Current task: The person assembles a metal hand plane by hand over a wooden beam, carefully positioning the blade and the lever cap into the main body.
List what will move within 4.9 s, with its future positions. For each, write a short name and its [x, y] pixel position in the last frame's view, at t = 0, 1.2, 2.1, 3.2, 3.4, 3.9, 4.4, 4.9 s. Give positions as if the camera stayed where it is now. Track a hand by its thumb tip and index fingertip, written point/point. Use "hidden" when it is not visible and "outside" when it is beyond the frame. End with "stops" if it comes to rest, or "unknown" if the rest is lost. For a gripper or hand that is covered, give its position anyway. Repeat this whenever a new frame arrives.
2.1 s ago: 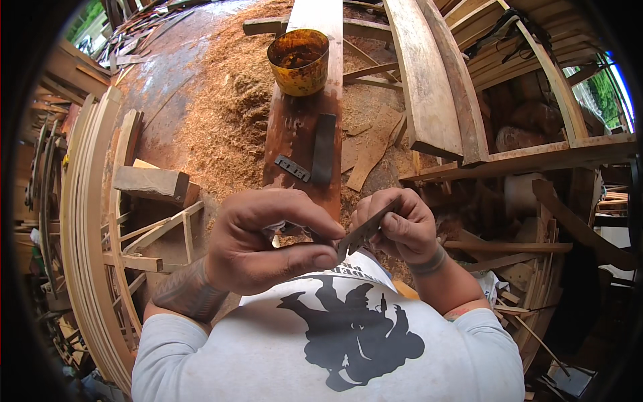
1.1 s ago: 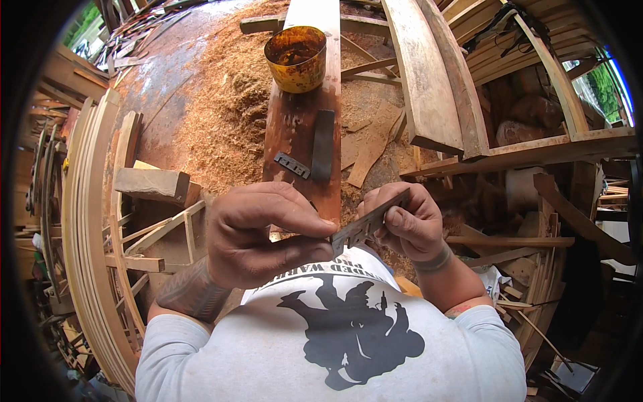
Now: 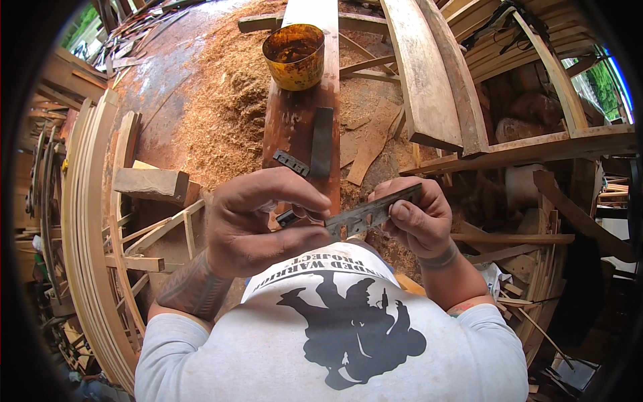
long slotted steel planer blade: [370, 213] [373, 243] [372, 239] [360, 222] [363, 216] [363, 183] [323, 148] [326, 155]
left hand: [323, 235]/[324, 207] [319, 277]/[311, 259] [325, 268]/[316, 255] [321, 243]/[315, 215] [317, 231]/[314, 201] [325, 192]/[321, 176] [307, 152]/[304, 142] [311, 147]/[318, 139]
right hand: [397, 202]/[386, 208] [383, 239]/[380, 216] [389, 247]/[385, 216] [390, 230]/[378, 229] [390, 222]/[379, 224] [364, 194]/[365, 186] [332, 162]/[332, 152] [331, 169]/[331, 155]

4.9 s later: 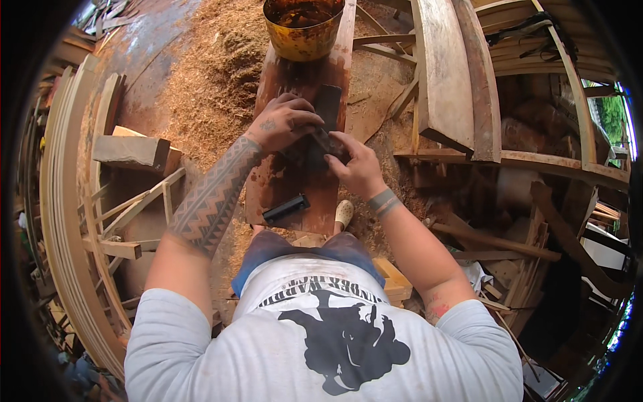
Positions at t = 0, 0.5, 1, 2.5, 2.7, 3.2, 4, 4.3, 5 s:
long slotted steel planer blade: [325, 142] [321, 138] [320, 141] [323, 146] [320, 129] [328, 151] [322, 139] [319, 130] [320, 128]
left hand: [309, 131]/[318, 122] [304, 128]/[314, 117] [305, 129]/[314, 121] [307, 132]/[315, 122] [307, 116]/[315, 105] [314, 143]/[321, 134] [308, 130]/[313, 123] [305, 117]/[311, 108] [308, 115]/[315, 106]
right hand: [330, 159]/[331, 142] [331, 156]/[330, 132] [331, 161]/[328, 135] [329, 157]/[327, 132] [327, 148]/[327, 122] [339, 175]/[337, 146] [331, 161]/[329, 134] [326, 149]/[325, 123] [325, 148]/[326, 121]

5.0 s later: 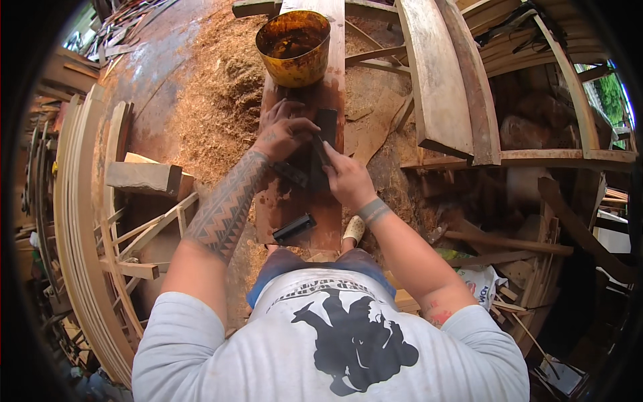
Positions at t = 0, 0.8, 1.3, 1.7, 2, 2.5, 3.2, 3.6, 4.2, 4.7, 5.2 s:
long slotted steel planer blade: [320, 150] [324, 157] [317, 144] [342, 171] [340, 193] [333, 214] [327, 233] [329, 238] [334, 242] [335, 245] [335, 272]
left hand: [309, 138]/[315, 129] [312, 146]/[316, 136] [306, 135]/[309, 125] [320, 164]/[327, 157] [316, 196]/[317, 193] [301, 218]/[302, 216] [301, 238]/[300, 231] [300, 246]/[300, 239] [302, 252]/[306, 241] [308, 259]/[310, 245] [315, 281]/[324, 293]
right hand: [327, 168]/[325, 143] [331, 175]/[328, 150] [327, 161]/[323, 137] [355, 171]/[345, 161] [379, 192]/[360, 191] [371, 222]/[362, 208] [369, 215]/[363, 231] [363, 238]/[362, 237] [380, 248]/[375, 225] [380, 252]/[371, 223] [393, 268]/[383, 244]

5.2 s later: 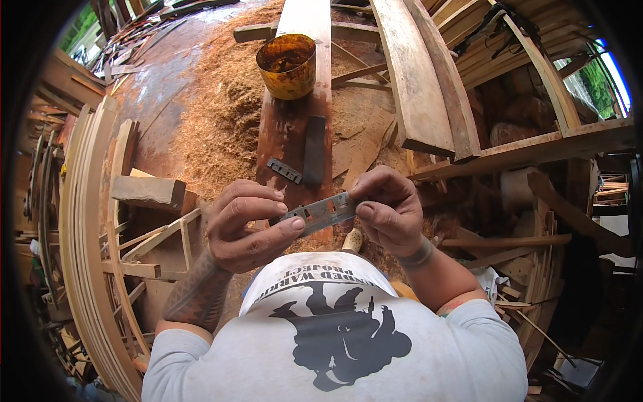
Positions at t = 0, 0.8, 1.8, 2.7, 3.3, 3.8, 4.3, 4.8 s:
long slotted steel planer blade: [316, 214] [328, 203] [317, 160] [318, 153] [317, 160] [317, 154] stops
left hand: [301, 232]/[306, 226] [318, 221]/[318, 215] [313, 188]/[312, 156] [324, 188]/[313, 147] [323, 194]/[311, 155] [324, 191]/[311, 150] [326, 192]/[312, 148] unknown
right hand: [365, 209]/[355, 189] [343, 200]/[341, 175] [326, 175]/[317, 160] [328, 186]/[324, 156] [334, 192]/[324, 160] [328, 186]/[322, 154] [330, 189]/[323, 155] [339, 185]/[326, 153]

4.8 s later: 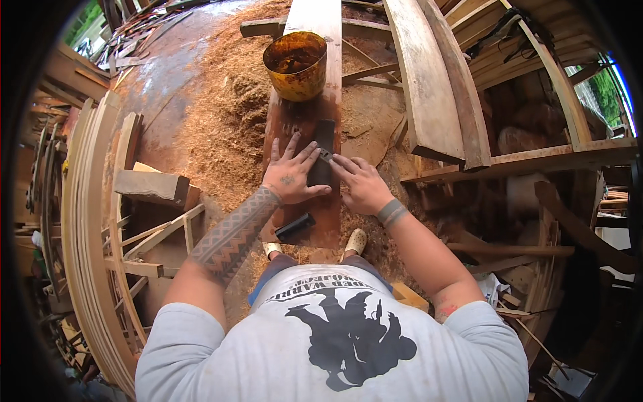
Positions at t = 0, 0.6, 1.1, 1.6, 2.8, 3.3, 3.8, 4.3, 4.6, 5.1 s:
long slotted steel planer blade: [325, 156] [322, 157] [320, 152] [322, 155] [312, 147] [315, 150] [318, 155] [314, 148] [305, 150] [287, 171]
notched dark metal plate: [291, 175] [291, 175] [291, 175] [291, 175] [291, 175] [291, 175] [291, 175] [291, 175] [291, 175] [279, 144]
right hand: [347, 191]/[334, 158] [341, 193]/[326, 160] [338, 191]/[327, 158] [343, 191]/[331, 158] [336, 184]/[324, 153] [339, 186]/[324, 157] [340, 193]/[328, 162] [342, 180]/[329, 155] [316, 170]/[314, 159] [298, 176]/[300, 167]

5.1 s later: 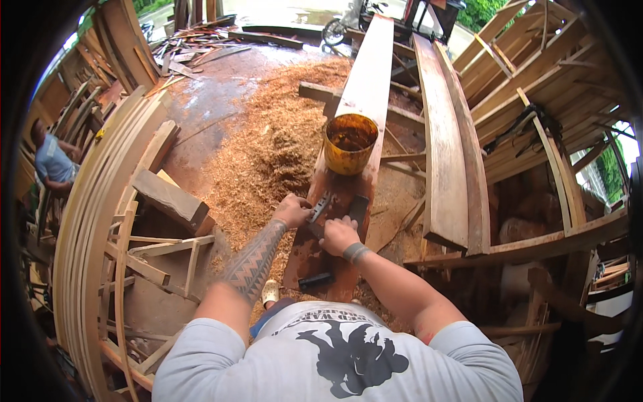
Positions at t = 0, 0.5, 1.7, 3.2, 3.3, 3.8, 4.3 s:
long slotted steel planer blade: [318, 231] hidden [382, 137] [352, 233] stops
left hand: [311, 213]/[307, 206] [251, 307]/[245, 309] [243, 281]/[240, 278] [342, 264]/[349, 226] [343, 262]/[350, 224] [342, 256]/[350, 221] [347, 257]/[352, 222]
right hand: [326, 238]/[329, 230] [340, 153]/[347, 150] [383, 145]/[385, 144] [346, 258]/[357, 232] [347, 257]/[359, 229] [343, 257]/[355, 229] [347, 263]/[357, 232]

